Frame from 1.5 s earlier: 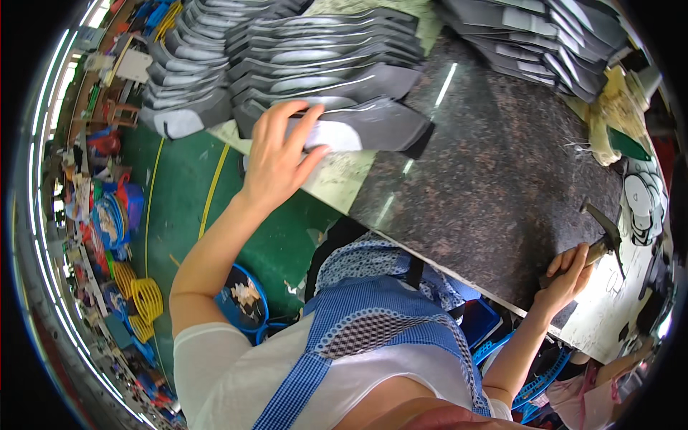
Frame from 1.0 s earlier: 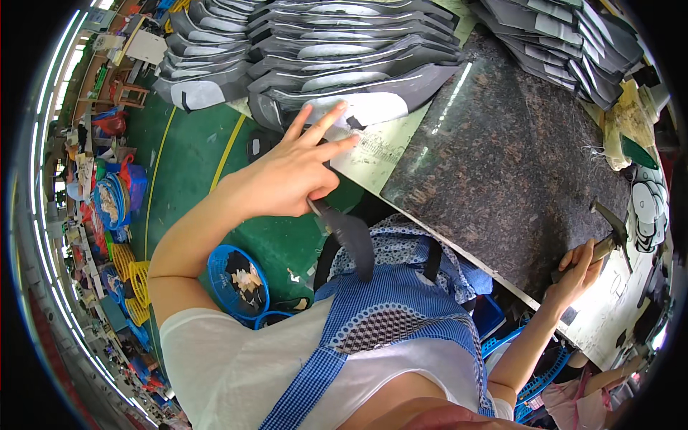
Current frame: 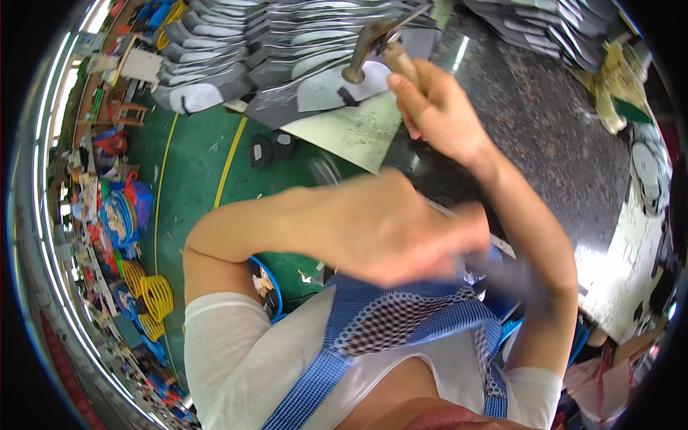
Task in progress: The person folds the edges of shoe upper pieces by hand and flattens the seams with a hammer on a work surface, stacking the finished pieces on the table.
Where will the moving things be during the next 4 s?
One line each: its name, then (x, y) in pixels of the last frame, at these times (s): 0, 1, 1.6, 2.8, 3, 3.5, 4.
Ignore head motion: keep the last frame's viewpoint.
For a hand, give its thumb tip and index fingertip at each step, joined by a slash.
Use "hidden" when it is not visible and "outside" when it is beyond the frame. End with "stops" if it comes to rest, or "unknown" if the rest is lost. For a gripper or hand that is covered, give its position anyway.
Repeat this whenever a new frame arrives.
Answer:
metal hammer with wooden handle: (393, 54) (573, 231) (582, 224) (600, 198) (578, 200) (522, 240) (585, 198)
gray shoe upper with white patch: (451, 256) (490, 205) (500, 206) (502, 206) (499, 200) (494, 203) (529, 197)
left hand: (433, 280)/(450, 263) (535, 187)/(541, 181) (524, 194)/(538, 187) (521, 185)/(527, 177) (503, 183)/(510, 168) (483, 176)/(488, 167) (506, 177)/(508, 168)
right hand: (391, 84)/(401, 91) (563, 246)/(569, 240) (567, 237)/(569, 226) (576, 212)/(579, 213) (564, 215)/(569, 212) (528, 236)/(535, 225) (567, 207)/(569, 206)

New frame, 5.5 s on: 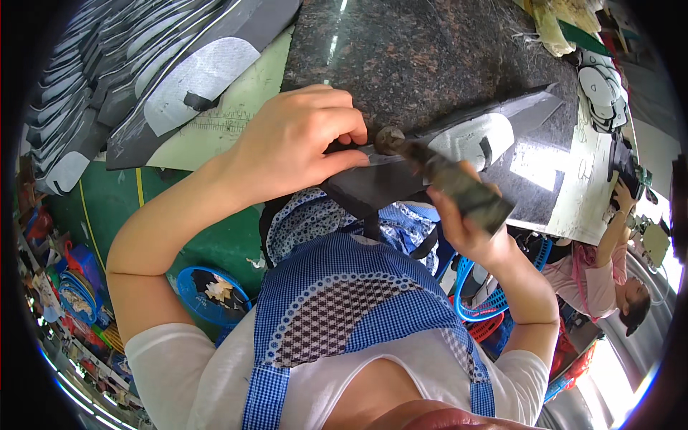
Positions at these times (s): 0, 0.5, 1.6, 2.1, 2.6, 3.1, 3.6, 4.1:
metal hammer with wooden handle: (449, 181) (426, 191) (576, 149) (572, 144) (558, 171) (538, 149) (505, 184) (522, 181)
gray shoe upper with white patch: (200, 84) (200, 84) (202, 77) (302, 215) (388, 172) (407, 181) (417, 189) (414, 191)
left hand: (354, 158)/(353, 139) (349, 164)/(350, 156) (203, 83)/(173, 30) (278, 251)/(258, 222) (475, 138)/(476, 123) (464, 143)/(477, 131) (443, 151)/(468, 140) (423, 161)/(440, 151)
right hand: (440, 187)/(438, 188) (433, 188)/(435, 180) (564, 155)/(548, 154) (558, 151)/(548, 154) (538, 181)/(538, 175) (528, 171)/(536, 168) (502, 196)/(501, 185) (503, 194)/(506, 188)

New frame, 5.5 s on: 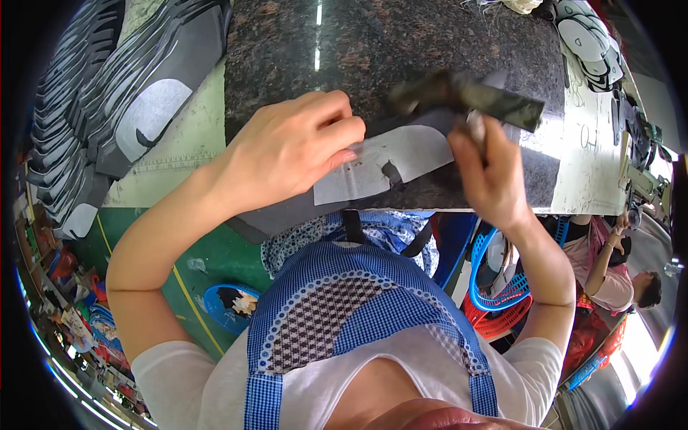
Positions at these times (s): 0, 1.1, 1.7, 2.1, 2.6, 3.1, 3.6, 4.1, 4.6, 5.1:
metal hammer with wooden handle: (471, 110) (447, 135) (427, 119) (384, 175) (529, 108) (566, 126) (566, 114) (561, 114) (505, 109) (503, 149)
gray shoe upper with white patch: (382, 163) (415, 146) (403, 142) (411, 130) (417, 130) hidden hidden hidden hidden hidden
gray shoe upper with white patch: (151, 117) (151, 117) (151, 117) (151, 117) (151, 117) (151, 117) (151, 117) (183, 165) (332, 198) (354, 183)
left hand: (351, 152)/(350, 139) (330, 163)/(338, 140) (301, 179)/(298, 156) (298, 182)/(282, 168) (299, 188)/(295, 161) unknown
right hand: (450, 140)/(457, 134) (433, 166)/(443, 157) (410, 157)/(412, 154) (377, 203)/(371, 191) (486, 136)/(474, 142) (555, 132)/(538, 137) (556, 122)/(538, 126) (546, 117)/(535, 129) (472, 157)/(468, 133) (495, 172)/(503, 166)

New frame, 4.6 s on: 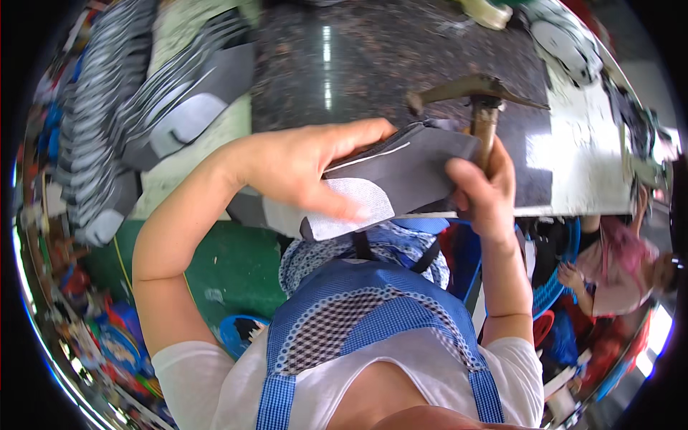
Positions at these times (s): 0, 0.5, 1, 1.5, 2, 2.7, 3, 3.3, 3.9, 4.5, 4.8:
metal hammer with wooden handle: (484, 113) (490, 151) (493, 151) (471, 177) (477, 133) (496, 136) (468, 151) (445, 175) (493, 115) (428, 171) (407, 195)
gray shoe upper with white patch: (342, 202) (361, 193) (366, 192) (366, 199) (370, 200) (399, 170) (392, 176) (381, 178) (425, 149) (418, 146) (413, 146)
left hand: (366, 217)/(397, 159) (415, 144)/(422, 125) (400, 149)/(405, 133) (385, 157)/(390, 141) (369, 180)/(379, 164) (382, 162)/(391, 141) (368, 160)/(366, 149) (352, 168)/(352, 152) (375, 159)/(386, 143) (343, 178)/(350, 160) (331, 183)/(330, 166)
right hand: (458, 157)/(457, 141) (486, 172)/(493, 166) (481, 166)/(479, 156) (467, 183)/(470, 173) (464, 168)/(462, 153) (477, 152)/(486, 157) (452, 177)/(454, 166) (453, 164)/(453, 159) (473, 146)/(480, 133) (429, 188)/(424, 174) (411, 196)/(414, 191)

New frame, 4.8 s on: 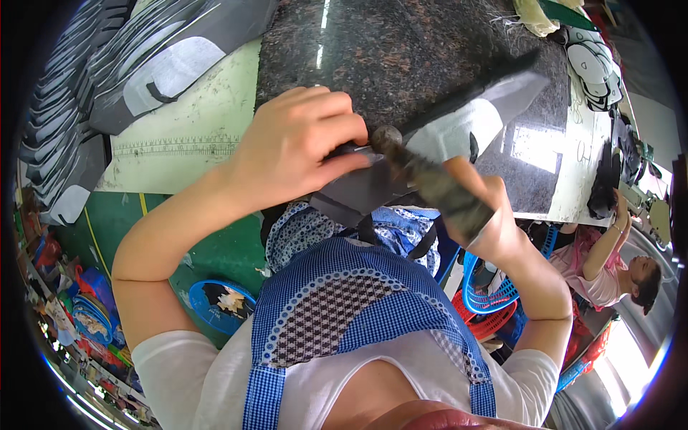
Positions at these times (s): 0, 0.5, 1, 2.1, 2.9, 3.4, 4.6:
metal hammer with wooden handle: (435, 185) (424, 185) (405, 190) (571, 131) (535, 118) (516, 179) (500, 165)
gray shoe upper with white patch: (172, 74) (172, 74) (172, 74) (172, 74) (351, 216) (390, 174) (392, 188)
left hand: (349, 159)/(354, 139) (339, 167)/(327, 150) (338, 168)/(334, 159) (179, 32)/outside (397, 235)/(436, 163) (447, 138)/(455, 124) (404, 162)/(414, 146)
right hand: (440, 187)/(443, 182) (421, 194)/(415, 178) (418, 188)/(422, 175) (556, 139)/(542, 140) (556, 156)/(513, 123) (501, 198)/(507, 191) (482, 188)/(482, 173)

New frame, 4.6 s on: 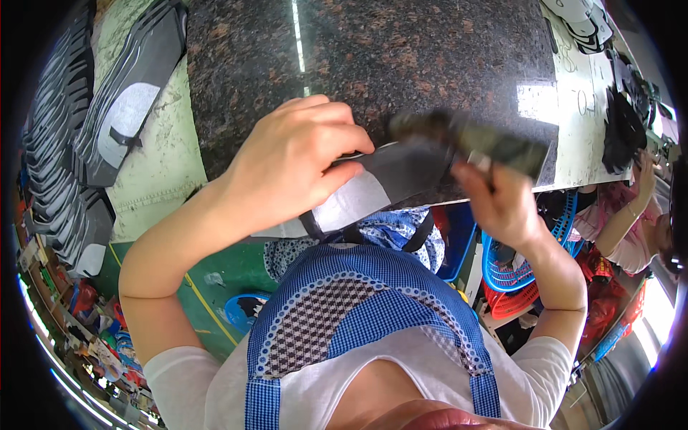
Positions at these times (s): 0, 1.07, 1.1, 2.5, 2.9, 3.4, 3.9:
metal hammer with wooden handle: (473, 144) (480, 122) (449, 146) (431, 142) (410, 125) (380, 190) (379, 188)
gray shoe upper with white patch: (339, 204) (372, 163) (374, 164) (397, 140) (383, 150) (371, 139) (365, 138)
left hand: (354, 169)/(360, 150) (351, 148)/(352, 131) (349, 149)/(347, 138) (336, 148)/(327, 137) (304, 176)/(306, 165) (282, 188)/(276, 170) (284, 196)/(270, 189)
right hand: (457, 176)/(453, 159) (449, 140)/(452, 129) (437, 159)/(436, 143) (427, 168)/(438, 159) (409, 168)/(411, 155) (378, 195)/(377, 187) (374, 202)/(365, 190)

